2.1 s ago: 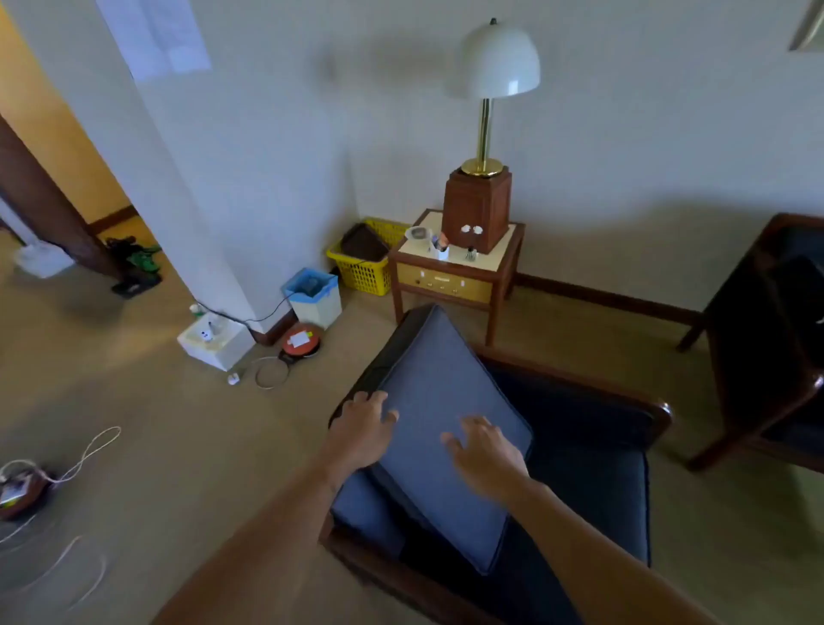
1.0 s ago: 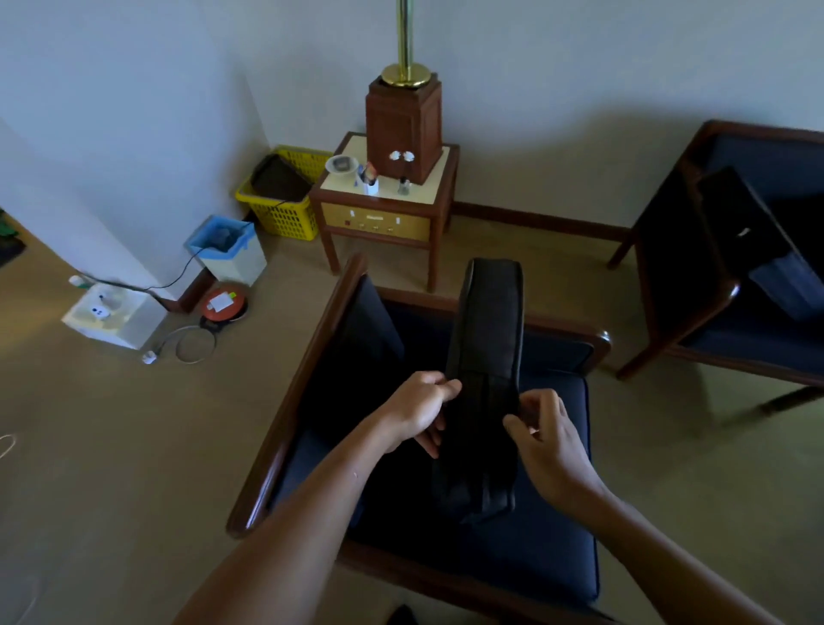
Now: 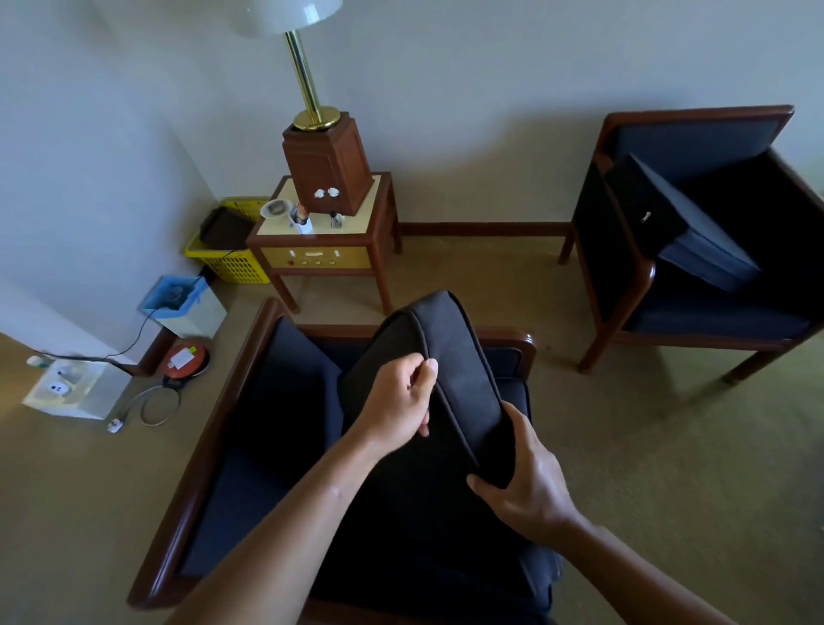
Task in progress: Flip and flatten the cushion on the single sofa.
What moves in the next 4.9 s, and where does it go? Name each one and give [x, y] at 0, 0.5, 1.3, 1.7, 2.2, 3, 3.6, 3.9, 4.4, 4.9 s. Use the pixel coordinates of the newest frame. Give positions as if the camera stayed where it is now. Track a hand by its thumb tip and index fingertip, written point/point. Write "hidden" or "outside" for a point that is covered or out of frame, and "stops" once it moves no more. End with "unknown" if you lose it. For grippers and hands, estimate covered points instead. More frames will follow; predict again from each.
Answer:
dark blue-grey cushion: [438, 445] [449, 422] [449, 474] [423, 474] [404, 461] [477, 450] [531, 412] [440, 408] [320, 409] [278, 410]
left hand: [432, 361]/[421, 394] [437, 399]/[438, 380] [428, 480]/[446, 419] [419, 500]/[410, 429] [310, 447]/[289, 433] [333, 441]/[328, 434] [351, 487]/[333, 482] [303, 547]/[289, 547] [239, 572]/[234, 588] [211, 538]/[204, 557]
right hand: [466, 479]/[501, 397] [494, 457]/[533, 374] [505, 527]/[519, 454] [485, 499]/[484, 424] [528, 426]/[553, 411] [610, 389]/[612, 405] [580, 293]/[583, 303] [463, 281]/[470, 287] [325, 297]/[335, 290] [290, 316]/[309, 301]

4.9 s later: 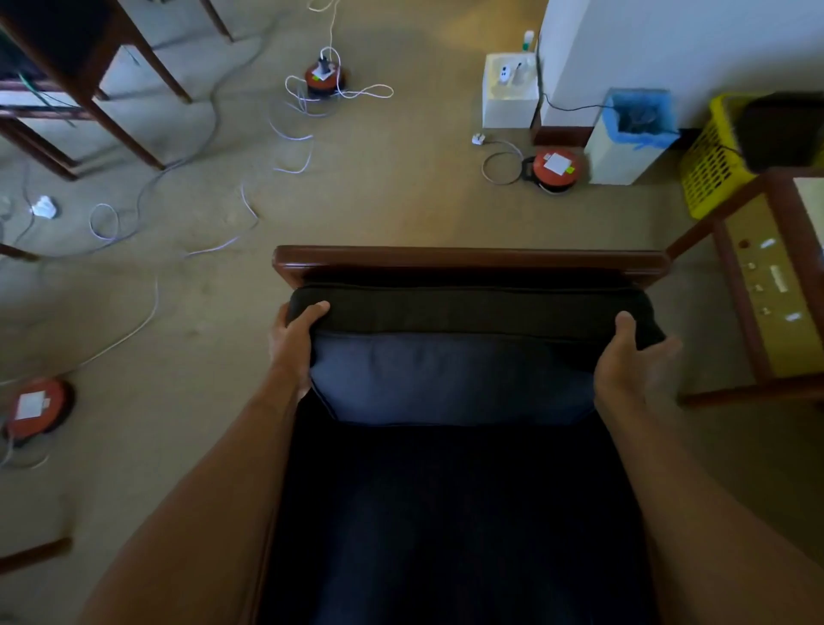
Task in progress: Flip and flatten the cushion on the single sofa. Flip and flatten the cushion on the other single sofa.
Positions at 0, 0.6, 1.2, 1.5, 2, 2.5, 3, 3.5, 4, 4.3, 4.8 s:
dark blue-grey cushion: [461, 354] [472, 368] [545, 534] [545, 534] hidden hidden hidden hidden hidden hidden hidden
left hand: [329, 304]/[319, 300] [347, 312]/[333, 296] outside outside unknown
right hand: [640, 315]/[681, 333] [617, 331]/[656, 322] outside unknown

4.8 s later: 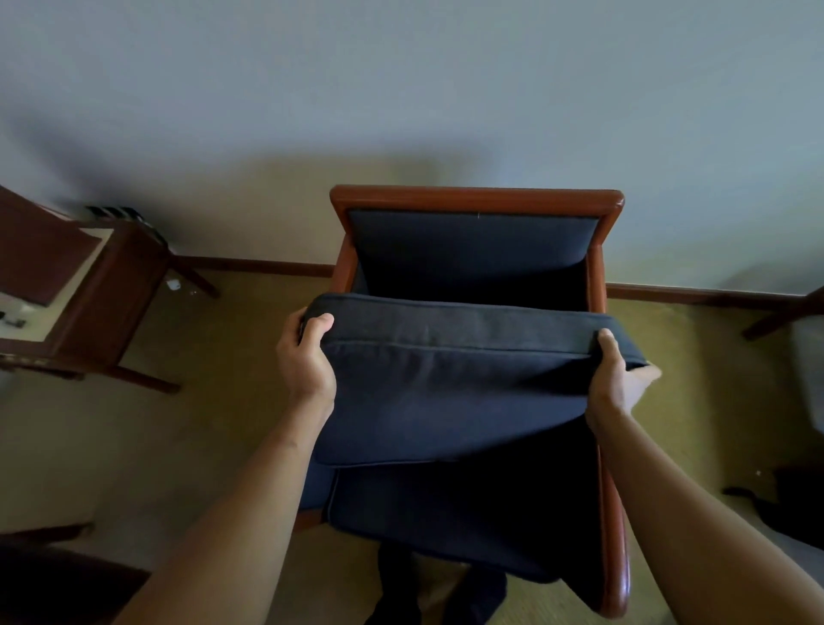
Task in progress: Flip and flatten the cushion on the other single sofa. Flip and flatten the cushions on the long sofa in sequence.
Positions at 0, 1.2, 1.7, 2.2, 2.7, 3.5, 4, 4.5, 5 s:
dark blue-grey cushion: [457, 380] [452, 243] [453, 235] [450, 247] hidden hidden hidden hidden hidden
left hand: [325, 318]/[327, 312] [367, 210]/[360, 212] [370, 206]/[369, 205] [625, 306]/[634, 272] outside unknown
right hand: [607, 329]/[631, 357] [553, 220]/[597, 235] [554, 226]/[588, 227] [740, 408]/[807, 399] outside unknown

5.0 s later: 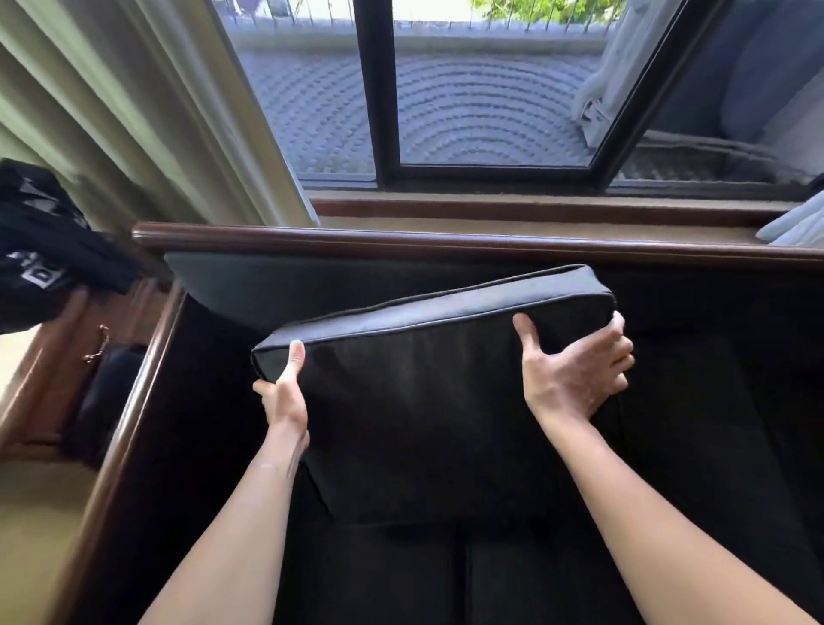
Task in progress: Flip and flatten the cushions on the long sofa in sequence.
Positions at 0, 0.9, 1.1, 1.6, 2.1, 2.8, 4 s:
black piped sofa cushion: [438, 393] [342, 404] [348, 405] [319, 351] [319, 318] [307, 324] [307, 324]
black piped sofa cushion: [695, 451] [695, 451] [695, 451] [695, 451] [695, 451] [695, 451] [675, 499]
left hand: [293, 340]/[261, 378] [199, 382]/[189, 323] [220, 454]/[209, 349] [153, 357]/[179, 292] [185, 312]/[203, 246] [316, 337]/[310, 275] [589, 461]/[542, 468]
right hand: [519, 316]/[611, 320] [387, 439]/[417, 345] [393, 442]/[396, 348] [358, 374]/[361, 304] [350, 323]/[347, 254] [405, 379]/[430, 333] [726, 462]/[775, 460]

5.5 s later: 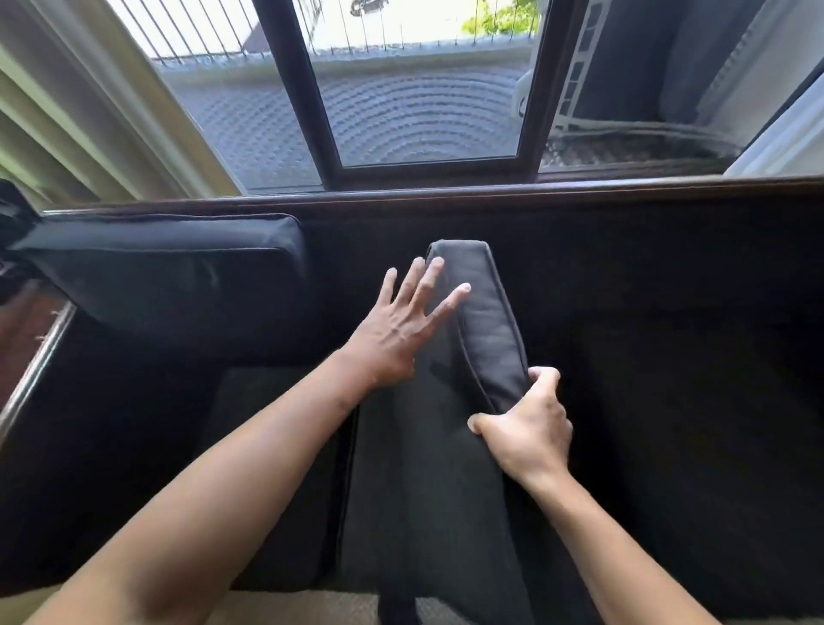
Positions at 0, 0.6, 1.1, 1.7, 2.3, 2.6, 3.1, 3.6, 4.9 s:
black piped sofa cushion: [457, 412] [442, 428] [454, 407] [469, 331] [448, 266] [446, 271] [442, 288] stops
black piped sofa cushion: [715, 451] [715, 451] [715, 451] [715, 451] [715, 451] [715, 451] [715, 451] [715, 451] [761, 462]
left hand: [404, 352]/[460, 279] [358, 451]/[355, 360] [365, 433]/[372, 348] [378, 342]/[387, 289] [378, 276]/[384, 227] [382, 279]/[382, 228] [441, 287]/[438, 235] [666, 414]/[626, 402] [676, 450]/[621, 441]
right hand: [478, 422]/[525, 378] [435, 446]/[419, 362] [508, 447]/[514, 357] [532, 358]/[530, 289] [481, 278]/[483, 220] [479, 278]/[480, 218] [515, 290]/[527, 244] [766, 421]/[772, 398] outside

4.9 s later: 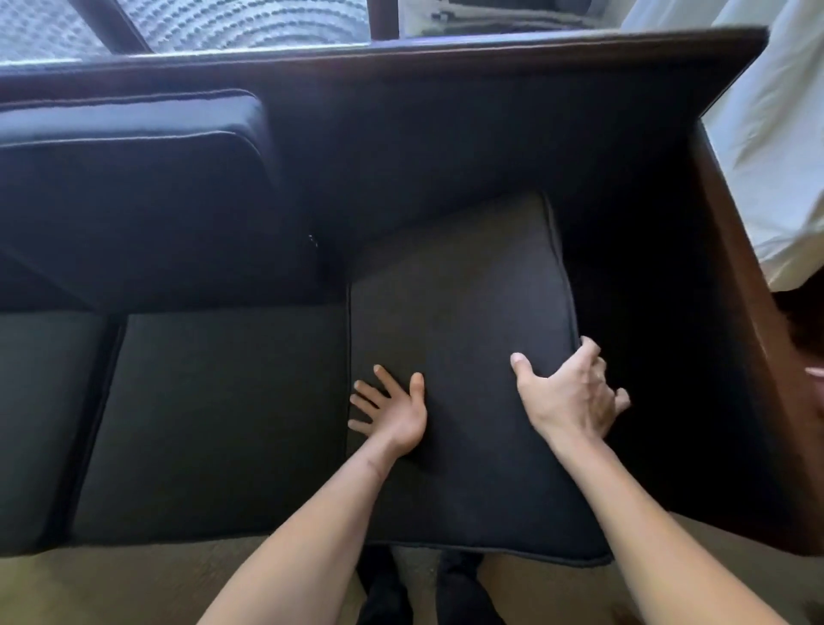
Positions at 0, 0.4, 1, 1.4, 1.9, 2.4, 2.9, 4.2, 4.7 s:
black piped sofa cushion: [154, 206] [154, 206] [154, 206] [154, 206] [154, 206] [154, 206] [154, 206] [154, 206] [141, 192]
black piped sofa cushion: [470, 380] [433, 361] [470, 363] [474, 369] [499, 311] [560, 170] [554, 154] [461, 151] [461, 151]
left hand: [414, 374]/[374, 369] [399, 335]/[400, 294] [351, 350]/[408, 274] [373, 405]/[386, 283] [384, 319]/[391, 252] [469, 176]/[467, 114] [488, 146]/[479, 87] outside outside
right hand: [520, 354]/[587, 346] [420, 397]/[515, 338] [516, 412]/[491, 303] [579, 402]/[550, 295] [629, 329]/[599, 249] [668, 166]/[645, 105] [636, 150]/[617, 88] [200, 155]/[217, 122] [229, 144]/[228, 143]

